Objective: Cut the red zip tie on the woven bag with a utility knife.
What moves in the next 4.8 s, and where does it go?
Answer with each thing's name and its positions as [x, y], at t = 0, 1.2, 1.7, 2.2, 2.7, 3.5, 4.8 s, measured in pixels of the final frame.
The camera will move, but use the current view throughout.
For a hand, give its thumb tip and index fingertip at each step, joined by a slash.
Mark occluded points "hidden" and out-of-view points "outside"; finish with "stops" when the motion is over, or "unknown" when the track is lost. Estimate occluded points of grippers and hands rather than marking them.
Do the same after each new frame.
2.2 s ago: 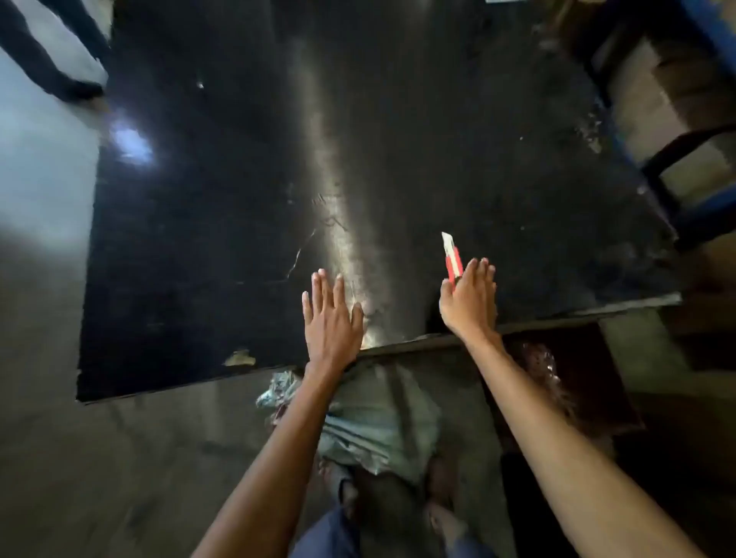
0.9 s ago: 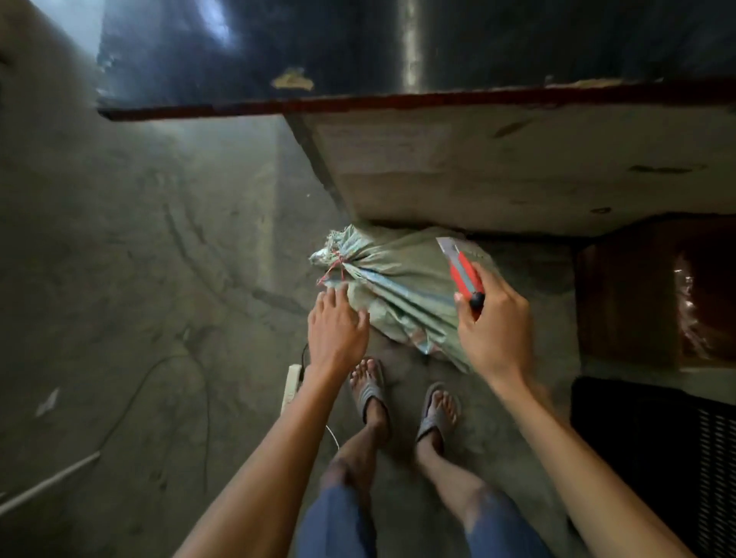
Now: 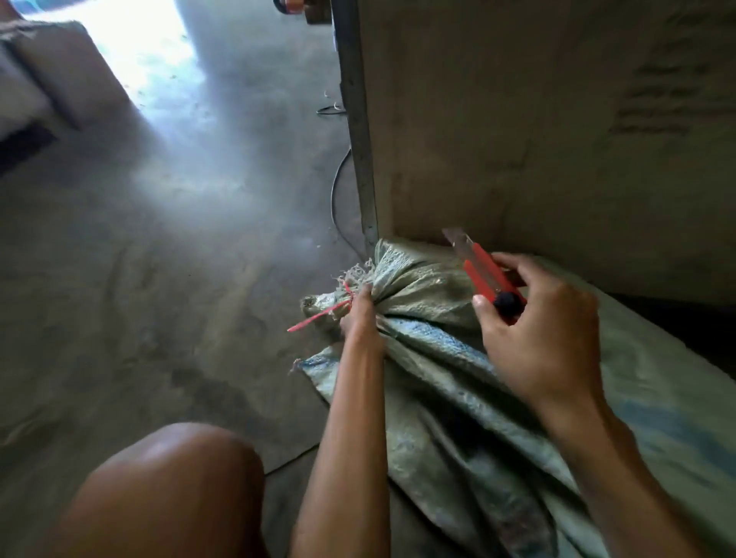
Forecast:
red utility knife: [488, 276] outside outside outside outside outside outside
green woven bag: [471, 403] [613, 283] [547, 277] [528, 294] [543, 304] [543, 308] [536, 320]
red zip tie: [336, 306] [568, 72] [547, 37] [559, 82] [599, 76] [610, 67] [630, 94]
left hand: [370, 279]/[377, 297] outside/[641, 23] outside/[604, 10] outside/[528, 131] outside/[575, 139] outside/[555, 157] outside/[579, 161]
right hand: [473, 294]/[484, 254] outside outside outside outside outside outside

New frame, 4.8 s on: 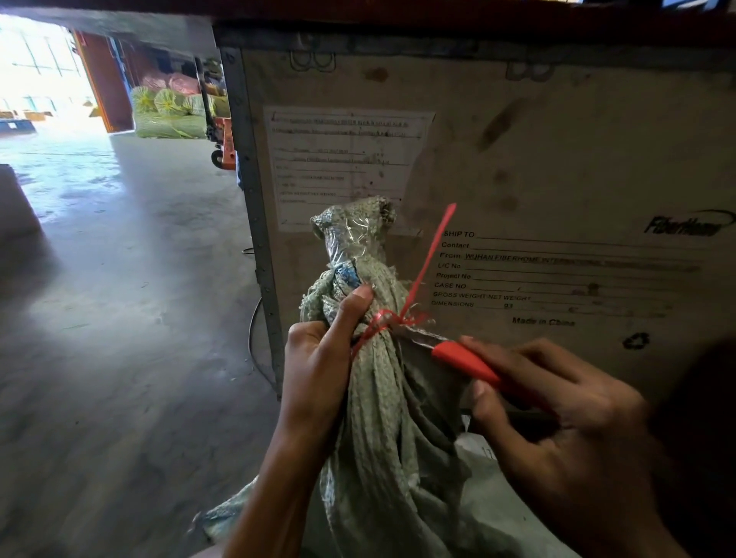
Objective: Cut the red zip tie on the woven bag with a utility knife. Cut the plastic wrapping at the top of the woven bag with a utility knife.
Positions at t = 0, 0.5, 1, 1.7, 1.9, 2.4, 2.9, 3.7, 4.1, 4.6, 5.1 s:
red utility knife: [469, 362] [467, 369] [471, 368] [451, 348] [452, 347] [463, 354] [468, 323] [560, 321] [535, 336] [559, 336] [484, 337]
green woven bag: [385, 443] [386, 447] [389, 444] [398, 431] [402, 439] [416, 443] [419, 436] [464, 437] [454, 438] [458, 439] [405, 434]
red zip tie: [396, 318] [393, 318] [396, 317] [389, 298] [389, 300] [399, 301] [452, 245] hidden hidden hidden hidden
left hand: [373, 289]/[379, 348] [369, 293]/[373, 351] [370, 292]/[375, 350] [369, 281]/[369, 358] [365, 289]/[368, 359] [386, 310]/[431, 341] [376, 313]/[419, 329] [471, 355]/[461, 411] [464, 347]/[444, 387] [471, 360]/[366, 318] [367, 289]/[417, 312]
right hand: [477, 380]/[461, 332] [474, 388]/[460, 340] [477, 388]/[466, 340] [466, 375]/[468, 315] [470, 382]/[472, 317] [469, 379]/[470, 320] [473, 345]/[480, 295] [498, 337]/[492, 326] [489, 334]/[487, 339] [488, 359]/[498, 353] [456, 347]/[451, 338]

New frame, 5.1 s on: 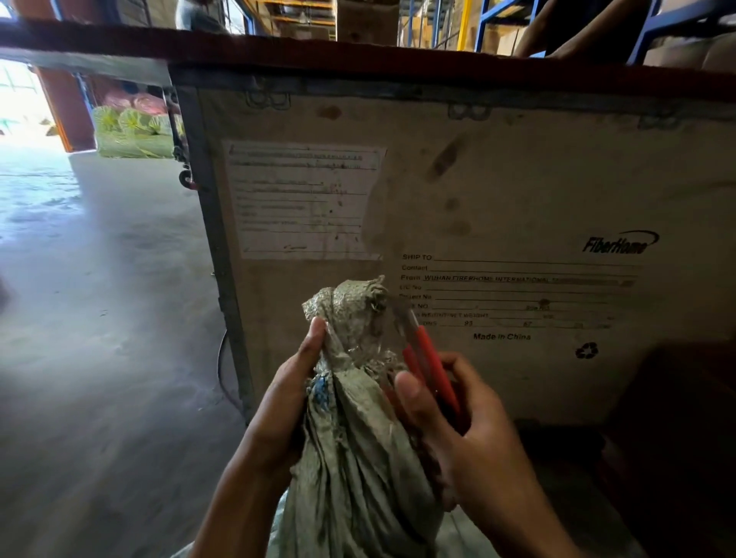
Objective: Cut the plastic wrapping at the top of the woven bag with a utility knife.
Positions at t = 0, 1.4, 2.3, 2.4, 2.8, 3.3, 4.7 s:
red utility knife: [428, 362] [470, 348] [499, 345] [494, 344] [505, 346] [451, 363] [361, 399]
green woven bag: [359, 460] [340, 464] [386, 489] [390, 488] [394, 504] [381, 502] [341, 490]
left hand: [323, 318]/[374, 337] [294, 327]/[339, 355] [372, 373]/[388, 392] [369, 369]/[393, 374] [387, 398]/[397, 369] [372, 334]/[341, 345] [294, 329]/[290, 365]
right hand: [399, 375]/[401, 364] [443, 369]/[437, 362] [448, 391]/[443, 391] [445, 386]/[434, 376] [439, 374]/[452, 351] [394, 412]/[416, 359] [367, 414]/[356, 347]

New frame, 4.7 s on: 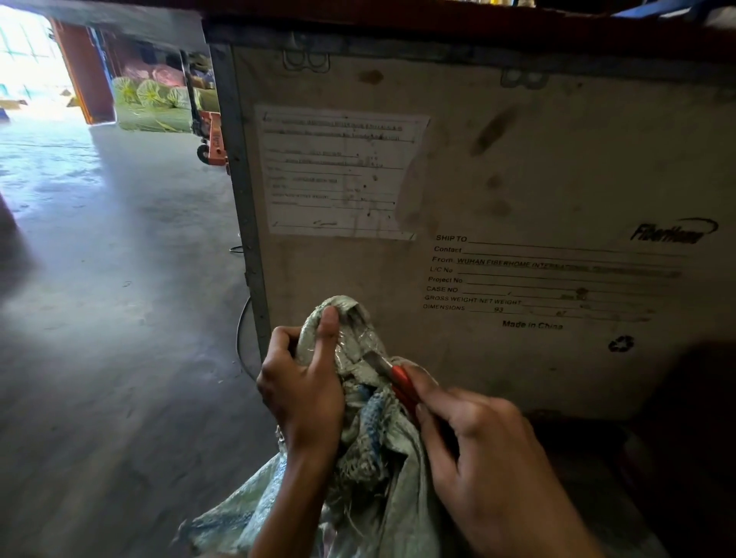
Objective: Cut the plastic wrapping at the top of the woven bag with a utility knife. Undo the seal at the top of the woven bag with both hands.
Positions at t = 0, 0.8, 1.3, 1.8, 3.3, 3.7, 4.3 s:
red utility knife: [401, 383] [592, 359] [580, 362] [535, 364] [499, 446] outside outside
green woven bag: [374, 472] [446, 490] [436, 497] [435, 488] [394, 534] outside outside
left hand: [328, 307]/[321, 344] [458, 359]/[442, 353] [439, 373]/[429, 352] [439, 380]/[415, 341] [416, 397]/[357, 337] [520, 529]/[496, 415] [556, 493]/[507, 436]
right hand: [408, 399]/[397, 329] [482, 364]/[479, 342] [486, 355]/[474, 367] [463, 375]/[468, 331] [507, 390]/[482, 407] outside outside

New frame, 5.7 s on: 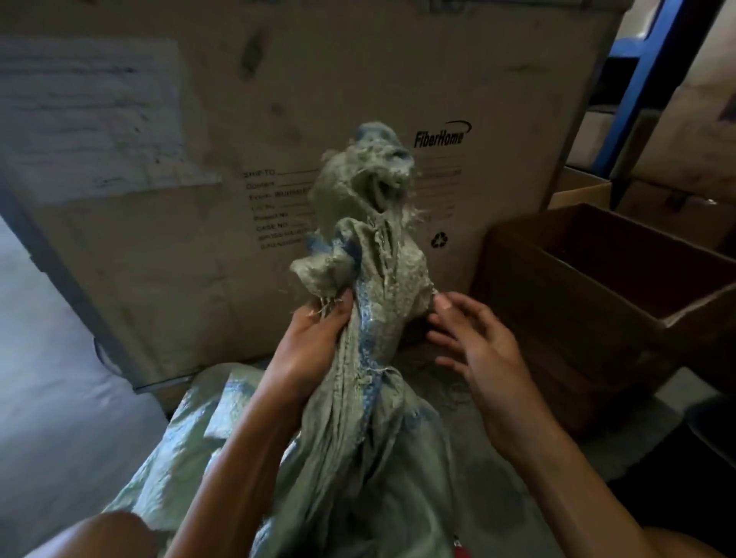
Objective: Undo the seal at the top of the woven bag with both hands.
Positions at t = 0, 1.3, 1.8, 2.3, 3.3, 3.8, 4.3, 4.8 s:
green woven bag: [351, 420] [348, 429] [371, 434] [365, 442] [359, 454] [354, 424] [360, 426] [356, 420]
left hand: [353, 292]/[375, 305] [359, 282]/[354, 341] [410, 317]/[353, 271] [396, 359]/[380, 342] [386, 353]/[385, 350] [337, 287]/[341, 300] [340, 299]/[338, 316] [327, 304]/[372, 312]
right hand: [440, 308]/[435, 291] [433, 320]/[404, 329] [468, 303]/[420, 296] [423, 325]/[458, 294] [434, 323]/[444, 301] [439, 296]/[448, 315] [437, 321]/[484, 285] [432, 354]/[430, 356]

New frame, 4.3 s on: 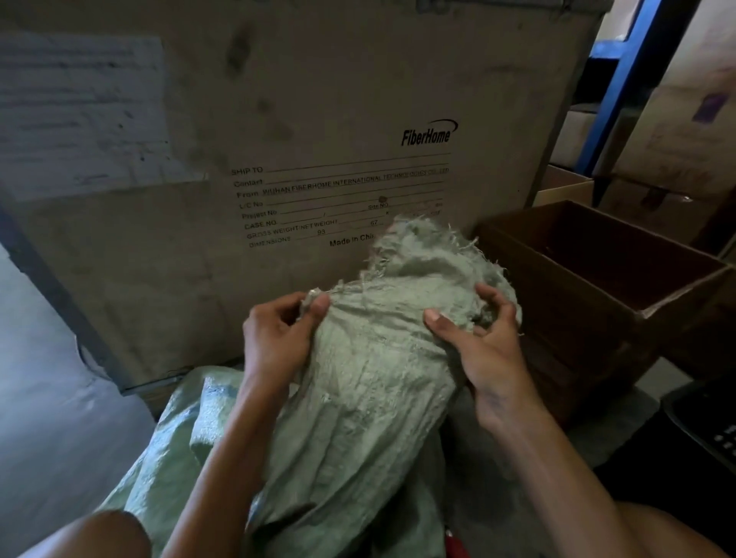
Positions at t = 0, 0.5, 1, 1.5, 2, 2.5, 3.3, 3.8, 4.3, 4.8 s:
green woven bag: [351, 420] [347, 415] [357, 430] [352, 416] [341, 432] [342, 442] [334, 444] [357, 430] [350, 422] [333, 454]
left hand: [329, 296]/[327, 312] [317, 301]/[361, 308] [373, 318]/[358, 311] [295, 331]/[286, 313] [350, 295]/[364, 306] [305, 286]/[310, 303] [282, 267]/[333, 267] [347, 345]/[334, 375] [324, 297]/[316, 293] [314, 298]/[307, 282]
right hand: [425, 315]/[471, 280] [421, 348]/[419, 350] [408, 341]/[402, 339] [445, 313]/[448, 304] [400, 320]/[412, 307] [416, 331]/[426, 343] [443, 311]/[404, 325] [468, 324]/[432, 300] [492, 332]/[480, 319] [414, 340]/[424, 313]

